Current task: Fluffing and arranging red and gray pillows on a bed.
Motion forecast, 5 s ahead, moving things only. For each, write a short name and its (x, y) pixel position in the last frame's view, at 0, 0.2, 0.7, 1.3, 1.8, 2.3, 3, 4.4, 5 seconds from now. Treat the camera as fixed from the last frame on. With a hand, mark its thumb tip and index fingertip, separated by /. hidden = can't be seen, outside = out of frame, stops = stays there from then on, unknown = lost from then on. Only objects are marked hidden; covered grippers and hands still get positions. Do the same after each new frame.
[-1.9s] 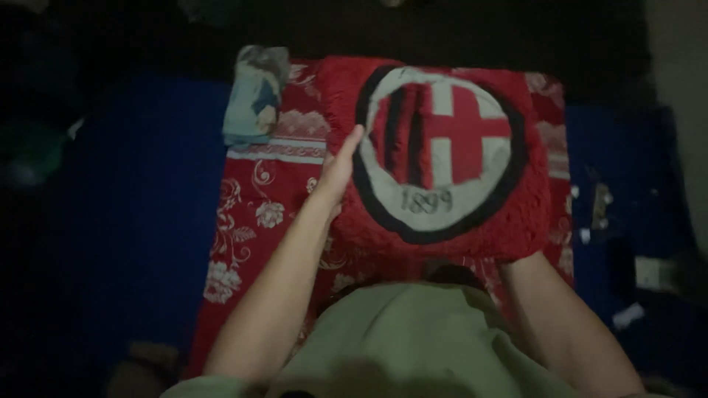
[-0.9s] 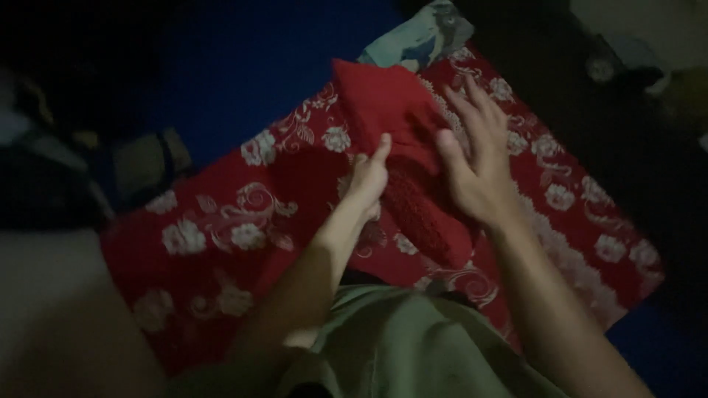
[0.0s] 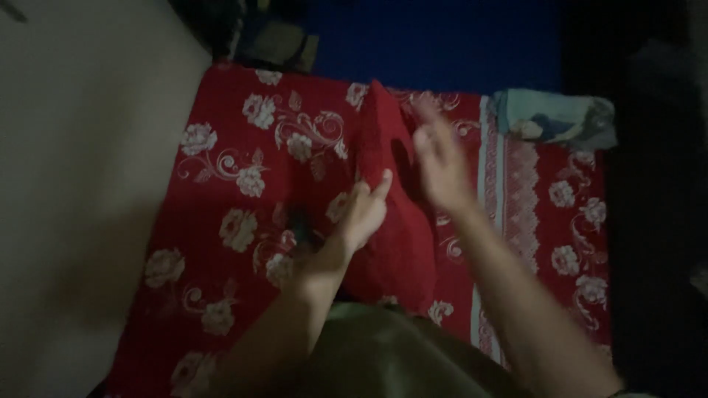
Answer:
red AC Milan pillow: (394, 199) (389, 180) (402, 159) (454, 135) (532, 187) (534, 207) (591, 288) outside outside
left hand: (389, 169)/(366, 187) (374, 155)/(367, 182) (313, 137)/(304, 141) (451, 136)/(421, 130) (477, 146)/(494, 152) (552, 165)/(549, 154) (485, 198)/(466, 201) (574, 342)/(550, 333) outside
right hand: (417, 133)/(422, 103) (428, 184)/(421, 174) (501, 159)/(475, 152) (511, 128)/(528, 106) (545, 252)/(531, 240) (534, 219)/(555, 216) outside/(676, 328) outside outside

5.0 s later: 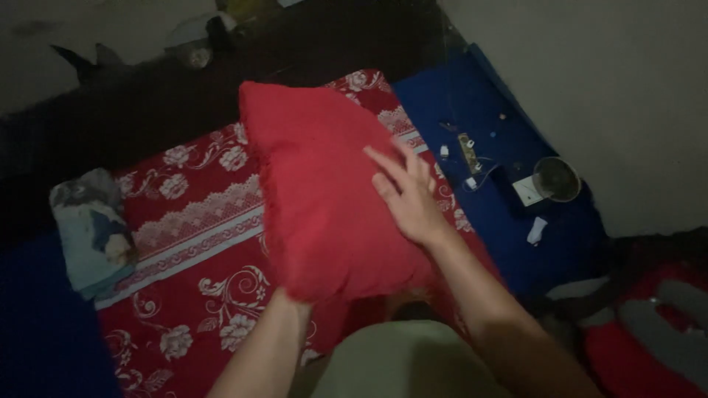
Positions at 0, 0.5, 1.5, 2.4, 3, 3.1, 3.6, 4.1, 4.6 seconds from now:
red AC Milan pillow: (337, 193) (410, 168) (411, 147) (408, 126) (427, 129) (432, 140) (410, 148) (380, 112) (350, 132)
left hand: (321, 193)/(349, 183) (408, 156)/(392, 110) (345, 84)/(351, 106) (380, 99)/(406, 100) (399, 125)/(383, 117) (348, 110)/(370, 121) (295, 105)/(347, 116) (375, 114)/(353, 124) (290, 109)/(303, 113)
right hand: (375, 175)/(375, 150) (423, 157)/(417, 142) (501, 170)/(487, 154) (435, 142)/(436, 103) (450, 165)/(457, 143) (453, 165)/(464, 140) (480, 164)/(453, 157) (414, 90)/(426, 50) (429, 113)/(412, 112)

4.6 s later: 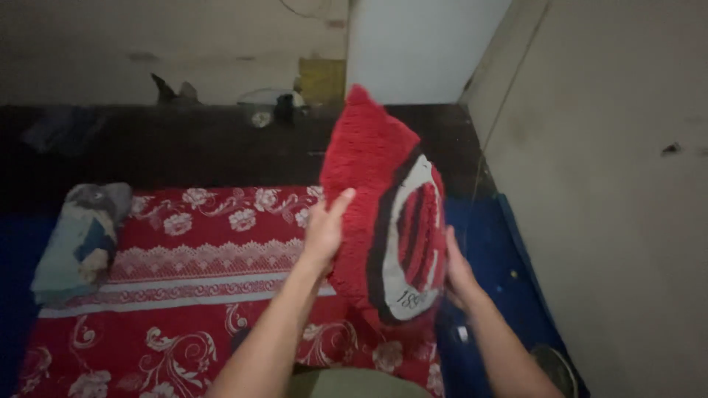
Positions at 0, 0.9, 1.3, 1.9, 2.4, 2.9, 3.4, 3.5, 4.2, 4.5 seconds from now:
red AC Milan pillow: (385, 221) (421, 250) (432, 264) (391, 273) (432, 284) (427, 278) (441, 258) (438, 261) (411, 271) (382, 265)
left hand: (348, 191)/(355, 196) (368, 219)/(376, 232) (361, 209)/(341, 197) (393, 260)/(398, 253) (422, 250)/(429, 244) (383, 226)/(357, 200) (432, 254)/(418, 237) (430, 262)/(416, 238) (332, 262)/(344, 263) (284, 236)/(297, 237)
right hand: (454, 228)/(439, 222) (466, 272)/(472, 255) (454, 286)/(465, 286) (360, 288)/(367, 283) (480, 301)/(509, 285) (519, 297)/(496, 287) (493, 272)/(492, 250) (506, 258)/(521, 218) (446, 250)/(418, 255) (417, 253)/(398, 246)

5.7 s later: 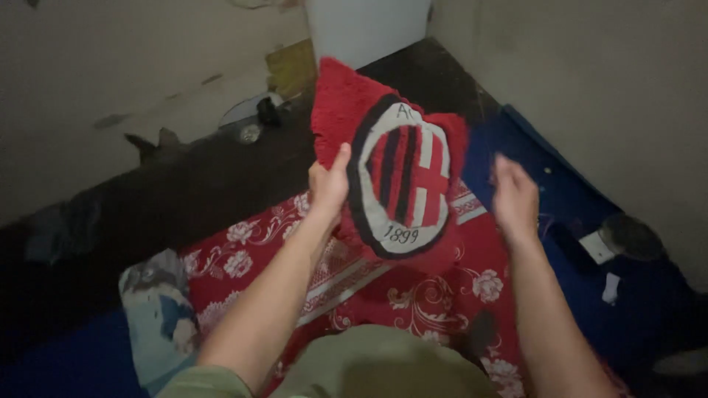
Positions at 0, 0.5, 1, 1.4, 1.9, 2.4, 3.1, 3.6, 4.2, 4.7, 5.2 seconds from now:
red AC Milan pillow: (389, 171) (422, 162) (469, 171) (521, 133) (482, 166) (412, 180) (446, 197) (559, 234) (658, 386) outside outside
left hand: (345, 148)/(340, 151) (392, 140)/(388, 132) (419, 133)/(378, 133) (538, 90)/(503, 51) (416, 165)/(374, 159) (362, 189)/(336, 226) (369, 154)/(376, 153) (520, 218)/(499, 180) (600, 266)/(580, 275) outside outside
right hand: (500, 162)/(492, 164) (436, 184)/(456, 142) (523, 176)/(500, 175) (527, 165)/(529, 127) (523, 174)/(508, 154) (466, 162)/(461, 129) (502, 185)/(493, 173) (570, 259)/(596, 244) outside outside outside

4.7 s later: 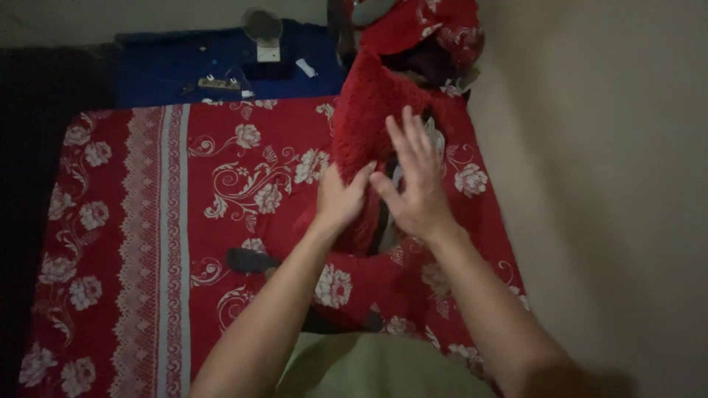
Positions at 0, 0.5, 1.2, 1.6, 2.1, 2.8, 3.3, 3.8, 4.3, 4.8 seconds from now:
red AC Milan pillow: (378, 160) (378, 171) (307, 184) (288, 201) (190, 241) outside outside outside outside outside
left hand: (373, 165)/(371, 158) (309, 151)/(317, 140) (250, 158)/(269, 150) (238, 187)/(239, 185) (95, 301)/(127, 267) outside outside outside outside outside
right hand: (380, 174)/(401, 121) (470, 195)/(449, 208) (315, 200)/(312, 166) (297, 195)/(291, 179) (268, 189)/(252, 183) outside (110, 333)/(124, 347) outside outside outside

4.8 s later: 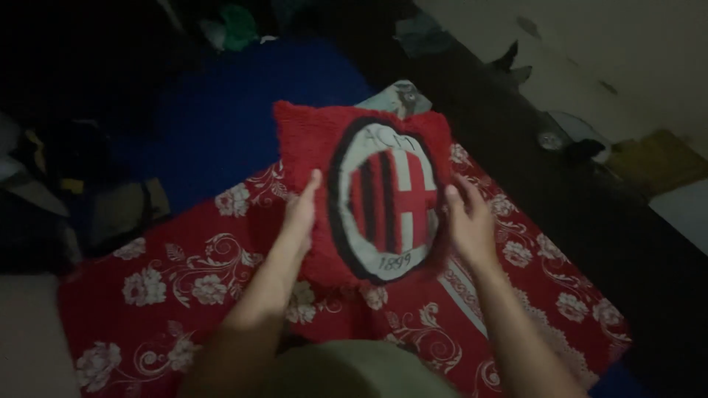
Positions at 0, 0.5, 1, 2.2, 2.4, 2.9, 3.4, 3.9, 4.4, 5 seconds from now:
red AC Milan pillow: (371, 197) (361, 177) (400, 201) (487, 218) (483, 219) (473, 176) (461, 175) (476, 199) (494, 318) (535, 384)
left hand: (315, 168)/(314, 184) (305, 142)/(308, 144) (351, 166)/(338, 146) (460, 169)/(427, 201) (438, 151)/(434, 185) (478, 168)/(448, 163) (455, 129)/(438, 134) (492, 159)/(475, 165) (531, 225)/(524, 218) (554, 377)/(515, 342)
right hand: (449, 187)/(456, 174) (448, 202)/(453, 189) (415, 212)/(418, 220) (502, 242)/(535, 218) (575, 245)/(552, 238) (461, 203)/(482, 190) (495, 148)/(518, 129) (496, 205)/(535, 216) (519, 378)/(511, 353) outside

